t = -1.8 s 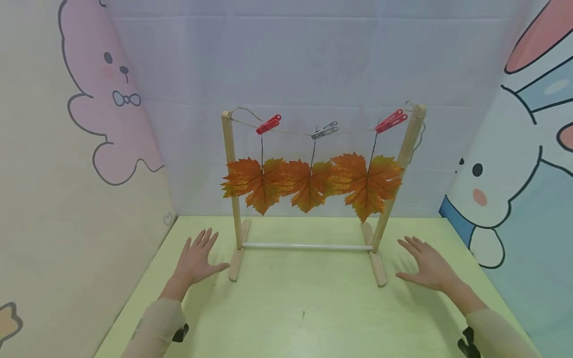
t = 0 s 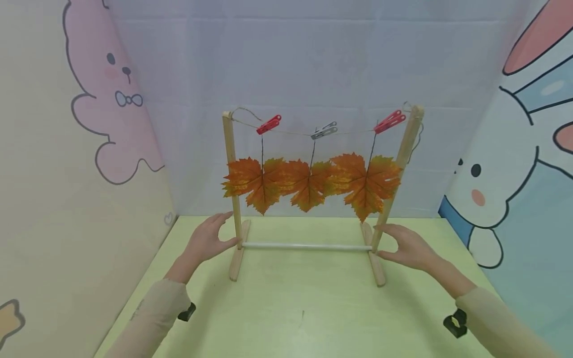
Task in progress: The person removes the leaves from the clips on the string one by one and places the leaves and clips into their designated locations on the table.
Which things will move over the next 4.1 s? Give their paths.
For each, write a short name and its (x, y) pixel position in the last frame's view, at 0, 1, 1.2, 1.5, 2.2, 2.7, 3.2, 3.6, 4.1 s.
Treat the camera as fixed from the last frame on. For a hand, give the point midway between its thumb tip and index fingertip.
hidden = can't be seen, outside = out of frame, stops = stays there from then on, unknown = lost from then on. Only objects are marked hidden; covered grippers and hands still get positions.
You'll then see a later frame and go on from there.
left hand: (235, 226) (249, 203) (251, 196) (257, 184) (259, 152) (261, 149) stops
right hand: (374, 241) (356, 228) (352, 225) (351, 221) (344, 209) (332, 184) (308, 164) (293, 145) (288, 127)

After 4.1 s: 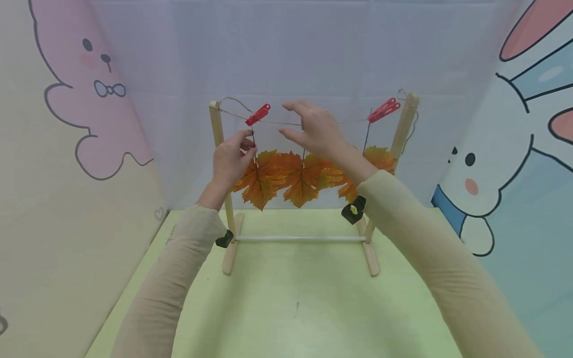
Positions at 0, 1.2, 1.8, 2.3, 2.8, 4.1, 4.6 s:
orange maple leaf: (258, 177) (256, 179) (255, 178) (253, 178) (250, 180) (237, 197) (233, 205)
red clothespin: (259, 114) (257, 116) (258, 116) (260, 114) (264, 108) (294, 127) (311, 145)
left hand: (254, 141) (254, 145) (253, 145) (252, 145) (250, 148) (238, 165) (233, 172)
right hand: (278, 118) (262, 111) (262, 111) (264, 109) (270, 103) (297, 126) (317, 145)

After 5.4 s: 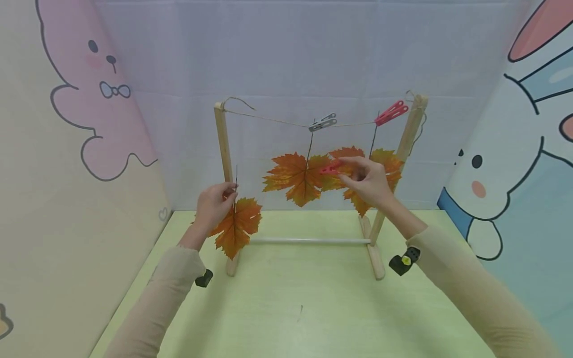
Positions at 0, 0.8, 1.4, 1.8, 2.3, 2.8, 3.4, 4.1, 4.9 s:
orange maple leaf: (234, 226) (227, 241) (221, 261) (218, 266) (217, 271) (215, 277) (216, 283) stops
red clothespin: (333, 168) (347, 197) (361, 209) (363, 216) (365, 227) (364, 236) (364, 245) (359, 254) (358, 261)
left hand: (236, 191) (229, 204) (229, 219) (230, 226) (231, 231) (232, 240) (233, 247) (234, 253) (234, 258)
right hand: (338, 169) (351, 197) (366, 209) (368, 218) (370, 227) (369, 236) (367, 245) (362, 254) (362, 261)

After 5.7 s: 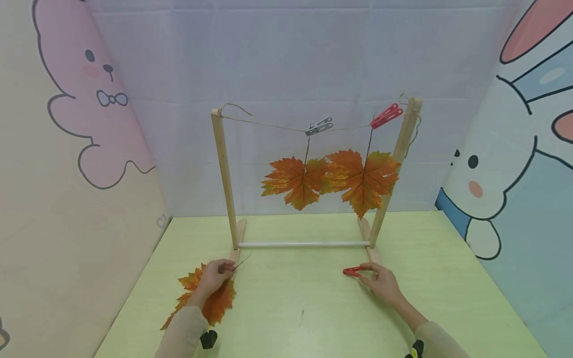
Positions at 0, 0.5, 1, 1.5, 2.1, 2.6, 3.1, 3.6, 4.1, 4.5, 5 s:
left hand: (232, 270) (233, 273) (233, 274) (232, 271) (234, 248) (242, 230) (242, 215) (250, 199) (264, 181) (274, 171) (283, 161)
right hand: (358, 273) (359, 277) (359, 278) (356, 276) (358, 260) (358, 245) (353, 233) (348, 218) (347, 205) (348, 193) (343, 185)

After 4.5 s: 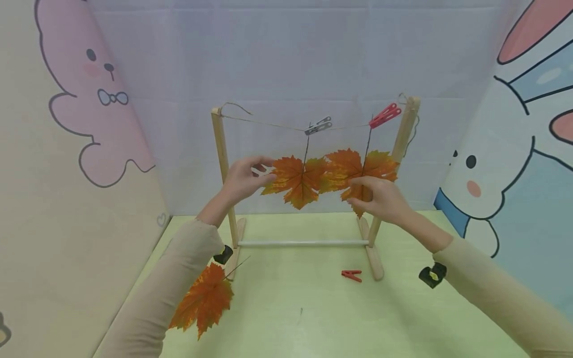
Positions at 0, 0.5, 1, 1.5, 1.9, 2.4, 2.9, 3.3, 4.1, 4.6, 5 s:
orange maple leaf: (301, 180) (301, 180) (301, 180) (301, 180) (303, 181) (303, 187) (304, 188) (303, 187) (303, 190) (297, 196) (288, 204)
gray clothespin: (318, 126) (318, 126) (318, 126) (318, 126) (318, 126) (319, 126) (319, 127) (319, 128) (323, 125) (325, 117) (328, 123)
left hand: (274, 170) (283, 160) (297, 156) (304, 154) (305, 151) (310, 153) (310, 154) (309, 155) (308, 158) (303, 165) (294, 171)
right hand: (346, 192) (342, 184) (338, 171) (340, 146) (337, 126) (325, 121) (321, 121) (320, 124) (326, 119) (330, 111) (332, 117)

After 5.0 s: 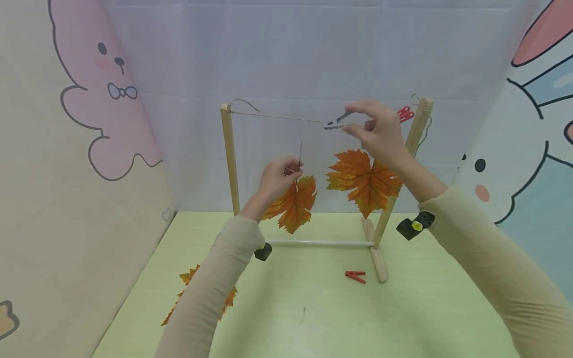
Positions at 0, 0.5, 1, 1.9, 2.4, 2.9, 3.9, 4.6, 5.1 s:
orange maple leaf: (295, 203) (289, 207) (281, 216) (269, 230) (266, 240) (263, 247) (253, 269) (248, 284) (246, 295)
gray clothespin: (338, 122) (339, 132) (343, 145) (347, 173) (349, 186) (349, 200) (353, 221) (355, 231) (355, 238)
left hand: (301, 170) (295, 174) (287, 180) (276, 194) (271, 203) (268, 211) (258, 229) (252, 242) (252, 251)
right hand: (342, 116) (345, 130) (347, 144) (353, 172) (355, 186) (353, 200) (357, 222) (358, 231) (358, 238)

